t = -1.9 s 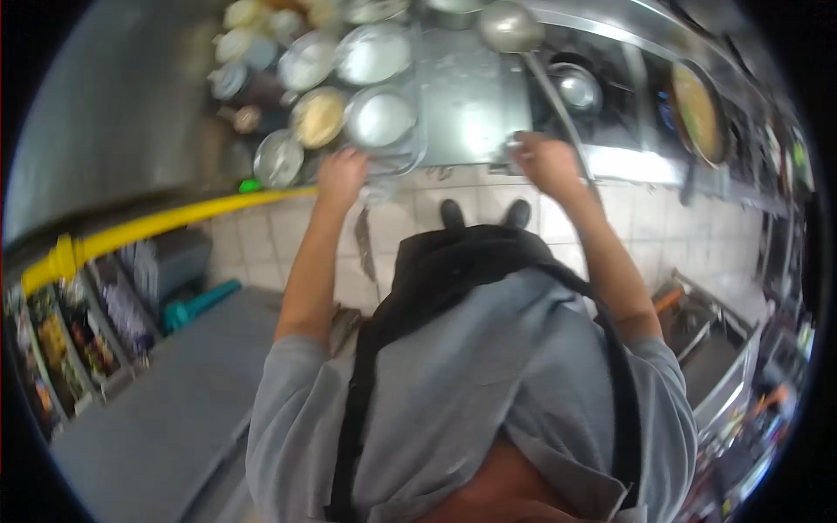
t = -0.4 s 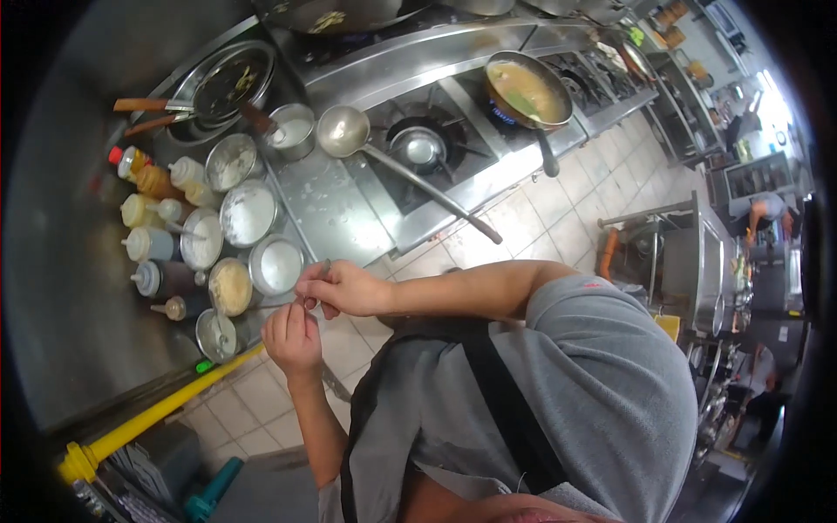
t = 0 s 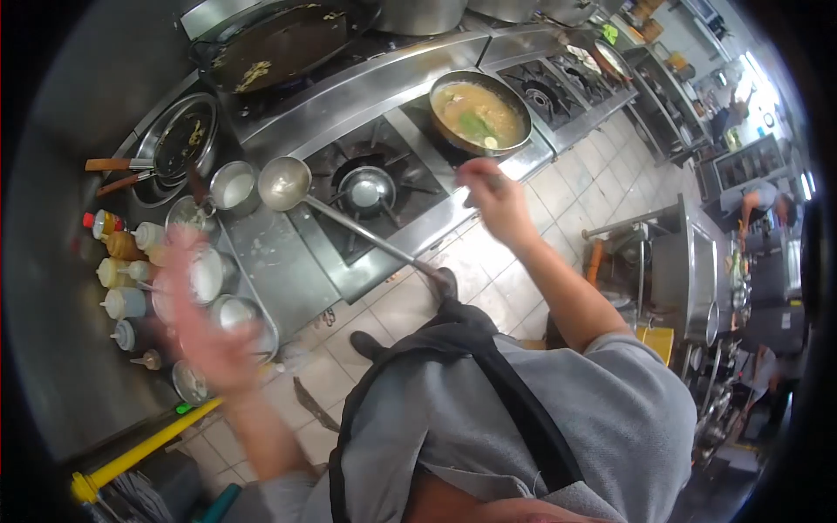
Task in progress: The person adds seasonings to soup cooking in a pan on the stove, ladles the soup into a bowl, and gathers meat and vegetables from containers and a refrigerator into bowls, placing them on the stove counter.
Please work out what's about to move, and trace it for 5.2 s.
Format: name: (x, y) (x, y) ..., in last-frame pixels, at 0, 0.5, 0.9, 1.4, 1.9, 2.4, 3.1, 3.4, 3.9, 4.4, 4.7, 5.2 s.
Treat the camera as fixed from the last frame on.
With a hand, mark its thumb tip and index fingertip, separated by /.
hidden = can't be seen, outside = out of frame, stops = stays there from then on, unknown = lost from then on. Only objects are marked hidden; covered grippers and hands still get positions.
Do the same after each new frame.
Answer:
long steel ladle with wooden grip: (353, 229) (353, 229) (353, 229) (353, 229) (353, 229) (353, 229) (353, 229) (353, 229) (353, 229) (353, 229) (338, 217) (401, 213)
small metal tasting spoon: (481, 188) (532, 103) (495, 109) (519, 110) (536, 112) (582, 115) (675, 167) (676, 162) (408, 199) (252, 354) stops
right hand: (467, 177)/(461, 171) (523, 101)/(524, 102) (502, 107)/(498, 109) (526, 108)/(522, 108) (556, 107)/(550, 108) (602, 94)/(593, 99) (690, 118)/(678, 101) (690, 117)/(678, 98) (464, 127)/(442, 140) (257, 330)/(257, 327) (353, 258)/(340, 234) (466, 244)/(471, 246)

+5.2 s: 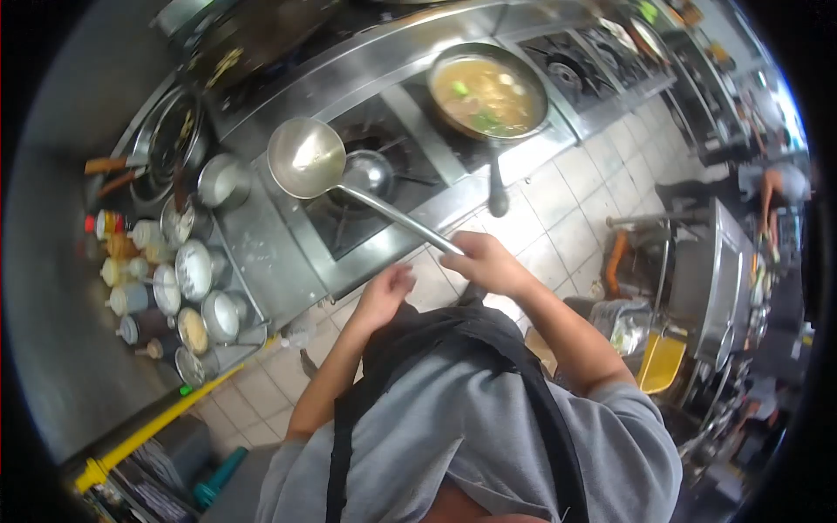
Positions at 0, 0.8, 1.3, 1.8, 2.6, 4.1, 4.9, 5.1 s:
frying pan with black handle: (488, 94) (516, 91) (621, 67) (686, 77) (707, 79) (712, 72) (721, 77) (721, 78)
long steel ladle with wooden grip: (386, 212) (659, 250) (691, 205) (709, 190) (727, 115) (722, 89) (744, 94) (748, 96)
left hand: (411, 281)/(409, 268) (535, 177)/(534, 179) (644, 124)/(642, 123) (696, 102)/(695, 102) (708, 87)/(708, 88) (718, 80)/(717, 80) (731, 94)/(729, 93) (732, 96)/(731, 96)
right hand: (447, 260)/(456, 259) (665, 282)/(663, 290) (699, 209)/(698, 209) (717, 194)/(716, 195) (736, 119)/(736, 120) (732, 91)/(730, 92) (751, 95)/(748, 94) (754, 97)/(751, 96)

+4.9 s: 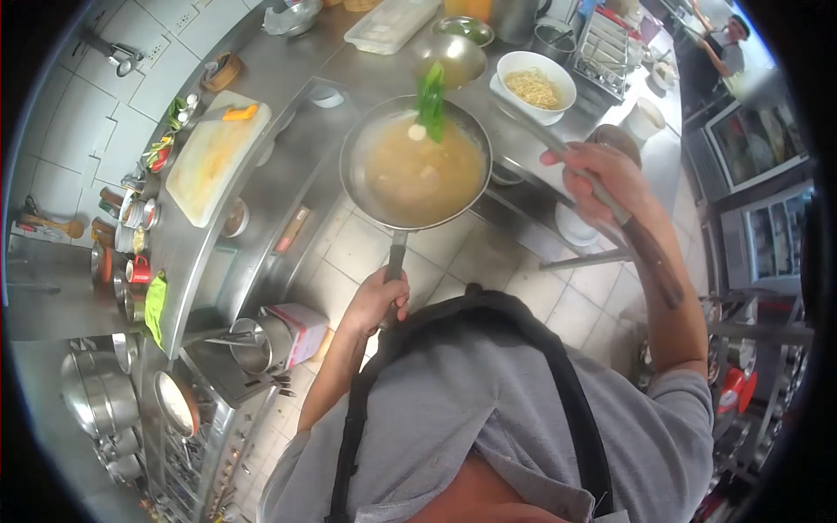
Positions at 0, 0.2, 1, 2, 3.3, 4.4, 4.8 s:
frying pan with black handle: (416, 163) (424, 164) (393, 169) (391, 173) (393, 157) (388, 164) (415, 135)
long steel ladle with wooden grip: (549, 144) (598, 119) (553, 123) (449, 190) (540, 135) (457, 215) (512, 173)
left hand: (407, 286)/(406, 283) (424, 286)/(423, 285) (413, 286)/(410, 284) (412, 284)/(410, 284) (414, 273)/(413, 271) (416, 278)/(414, 278) (431, 258)/(430, 258)
right hand: (571, 154)/(550, 166) (618, 126)/(594, 134) (577, 172)/(578, 156) (462, 200)/(456, 209) (565, 183)/(565, 167) (484, 226)/(474, 237) (537, 182)/(523, 197)

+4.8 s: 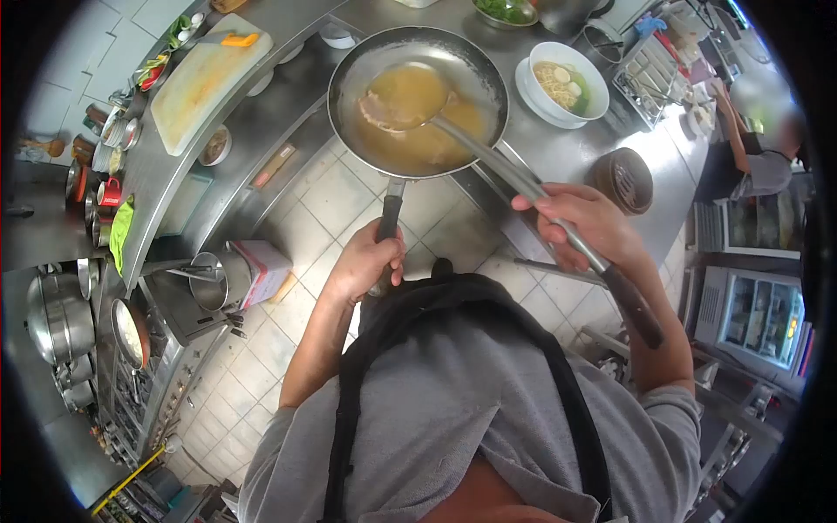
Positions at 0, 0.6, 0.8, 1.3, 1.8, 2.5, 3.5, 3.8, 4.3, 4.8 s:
frying pan with black handle: (417, 103) (442, 72) (439, 73) (426, 77) (417, 85) (412, 101) (432, 100) (433, 95) (427, 89) (400, 82)
long steel ladle with wooden grip: (517, 180) (642, 146) (638, 153) (622, 137) (510, 134) (481, 173) (567, 139) (645, 147) (618, 139) (511, 157)
left hand: (400, 246)/(400, 244) (420, 204)/(420, 201) (417, 203)/(416, 200) (407, 211)/(405, 209) (398, 220)/(398, 218) (395, 236)/(393, 234) (404, 234)/(402, 231) (405, 232)/(404, 228) (403, 228)/(400, 227) (392, 220)/(390, 216)
right hand: (543, 201)/(521, 210) (672, 180)/(646, 175) (652, 176)/(635, 178) (626, 190)/(632, 180) (526, 169)/(532, 163) (509, 216)/(506, 223) (591, 156)/(563, 156) (660, 165)/(635, 157) (622, 195)/(631, 180) (530, 198)/(532, 187)

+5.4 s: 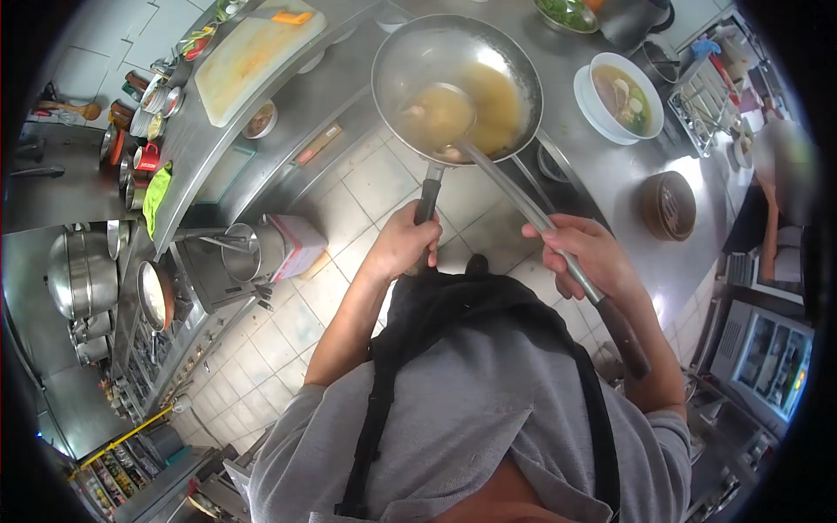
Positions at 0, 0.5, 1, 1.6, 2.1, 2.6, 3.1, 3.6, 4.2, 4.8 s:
frying pan with black handle: (456, 90) (475, 87) (470, 82) (462, 80) (462, 85) (441, 98) (349, 136) (232, 271) (188, 354) (151, 390)
long steel ladle with wooden grip: (523, 205) (632, 165) (689, 190) (588, 172) (564, 211) (673, 188) (707, 187) (451, 197) (246, 259) (132, 305)
left hand: (438, 229)/(435, 225) (446, 225)/(444, 221) (442, 219)/(440, 216) (438, 219)/(435, 216) (441, 219)/(438, 220) (428, 234)/(426, 231) (362, 278)/(362, 276) (281, 361)/(282, 356) (239, 395)/(237, 392) (184, 402)/(184, 399)
right hand: (550, 233)/(528, 235) (659, 202)/(629, 198) (689, 211)/(680, 211) (604, 226)/(611, 208) (592, 241)/(569, 239) (688, 222)/(667, 212) (698, 227)/(702, 218) (465, 250)/(468, 256) (261, 267)/(269, 261) (117, 288)/(112, 285)

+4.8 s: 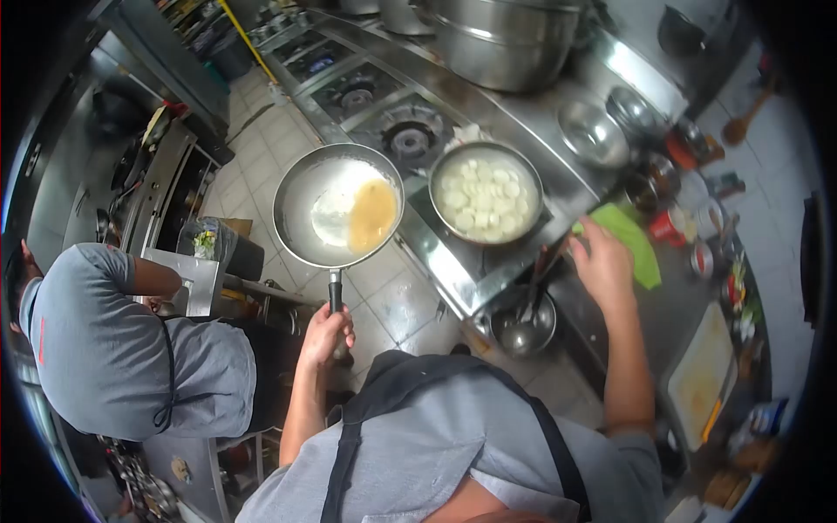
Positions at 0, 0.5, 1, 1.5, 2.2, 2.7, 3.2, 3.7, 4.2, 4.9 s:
frying pan with black handle: (339, 207) (265, 88) outside outside outside outside (304, 40) (342, 58) (343, 56) hidden
long steel ladle with wooden grip: (543, 275) hidden hidden hidden hidden hidden hidden hidden (538, 291) (538, 291)
left hand: (344, 318)/(347, 313) (277, 167)/(280, 167) (282, 29)/(288, 31) outside outside outside (291, 87)/(290, 88) (320, 105)/(322, 110) (415, 95)/(413, 93) (627, 121)/(628, 115)
right hand: (578, 241)/(583, 224) (389, 222)/(391, 205) (363, 175)/(375, 163) (363, 134)/(375, 127) (340, 136)/(351, 132) (340, 132)/(350, 127) (343, 120)/(352, 114) (349, 145)/(359, 142) (409, 288)/(423, 287) (393, 414)/(396, 418)

